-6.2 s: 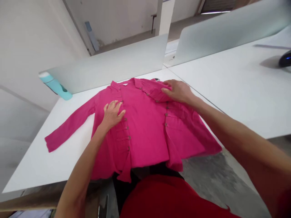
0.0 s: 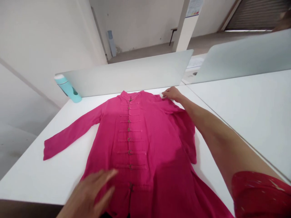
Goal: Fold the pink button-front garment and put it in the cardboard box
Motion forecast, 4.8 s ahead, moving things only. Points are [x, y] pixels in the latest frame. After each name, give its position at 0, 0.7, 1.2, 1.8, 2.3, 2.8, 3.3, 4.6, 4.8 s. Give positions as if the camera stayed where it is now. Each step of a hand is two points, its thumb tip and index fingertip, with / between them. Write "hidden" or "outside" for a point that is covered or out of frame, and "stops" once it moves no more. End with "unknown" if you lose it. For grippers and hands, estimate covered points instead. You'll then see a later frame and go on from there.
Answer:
pink button-front garment: [136, 145] [139, 138] [140, 138] [139, 139] [139, 138] [134, 137] [134, 136] [134, 132] [135, 130]
right hand: [163, 94]/[163, 96] [166, 100]/[172, 104] [176, 104]/[175, 109] [201, 106]/[200, 105] [228, 93]/[228, 92] [173, 95]/[172, 92] [150, 100]/[146, 98] [153, 100]/[154, 101] [152, 101]/[154, 102]

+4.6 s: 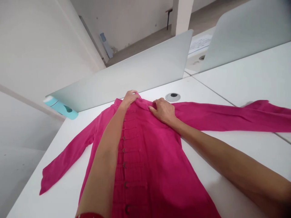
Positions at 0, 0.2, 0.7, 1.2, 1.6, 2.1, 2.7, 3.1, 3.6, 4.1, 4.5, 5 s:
pink button-front garment: [134, 148] [135, 147] [134, 146] [134, 146] [133, 145] [134, 147] [135, 161] [136, 171] [139, 158] [142, 154] [141, 155] [139, 155]
left hand: [138, 98]/[138, 93] [137, 94]/[139, 89] [135, 91]/[137, 87] [135, 92]/[135, 87] [133, 96]/[137, 95] [138, 101]/[142, 98] [122, 142]/[127, 136] [128, 154]/[129, 142] [130, 150]/[132, 140] [130, 151]/[134, 143] [130, 155]/[133, 148] [126, 151]/[127, 149]
right hand: [150, 106]/[153, 105] [150, 107]/[153, 107] [161, 98]/[160, 100] [166, 100]/[165, 90] [154, 105]/[151, 103] [155, 106]/[155, 106] [157, 110]/[155, 108] [166, 131]/[161, 127] [136, 103]/[133, 101] [134, 104]/[133, 102] [126, 101]/[126, 101] [130, 103]/[126, 99]

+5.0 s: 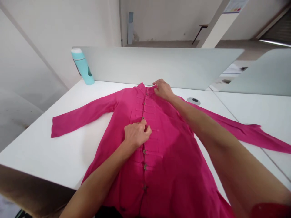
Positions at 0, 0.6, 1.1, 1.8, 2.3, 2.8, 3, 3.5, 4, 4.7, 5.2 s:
pink button-front garment: [148, 136] [152, 140] [152, 140] [152, 140] [151, 143] [151, 153] [151, 154] [149, 154] [149, 145] [148, 152] [147, 154]
left hand: [146, 126]/[144, 126] [141, 119]/[141, 120] [143, 159]/[145, 152] outside/[140, 216] outside outside outside outside outside/[130, 213] outside outside
right hand: [156, 89]/[153, 85] [222, 134]/[212, 128] outside/[283, 217] outside outside outside outside outside unknown

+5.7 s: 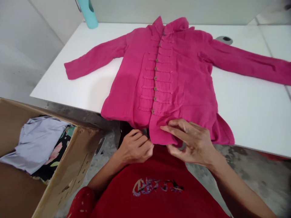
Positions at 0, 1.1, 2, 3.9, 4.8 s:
pink button-front garment: [159, 81] [165, 78] [164, 81] [159, 85] [159, 84]
left hand: [150, 141]/[149, 145] [155, 107]/[152, 108] [155, 107]/[152, 111] [155, 107]/[156, 113] [155, 108]/[156, 115]
right hand: [168, 139]/[162, 129] [220, 115]/[216, 107] [234, 107]/[226, 104] [164, 34]/[164, 39] [164, 37]/[163, 40]

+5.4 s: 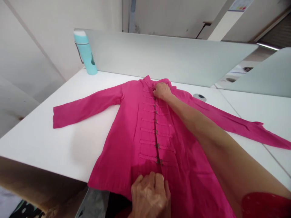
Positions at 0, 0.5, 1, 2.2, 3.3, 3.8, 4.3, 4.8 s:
pink button-front garment: [158, 135] [158, 135] [160, 141] stops
left hand: [159, 178]/[164, 188] [160, 179]/[164, 186] [122, 167]/[119, 152] [127, 151]/[125, 134] [132, 163]/[135, 147] [156, 190]/[162, 184] [164, 182]/[167, 165] [158, 176]/[164, 162]
right hand: [154, 92]/[154, 93] [152, 90]/[154, 92] [170, 114]/[169, 105] [174, 157]/[166, 138] [177, 175]/[166, 152] [184, 183]/[169, 167] [149, 107]/[151, 97] [163, 102]/[163, 93]

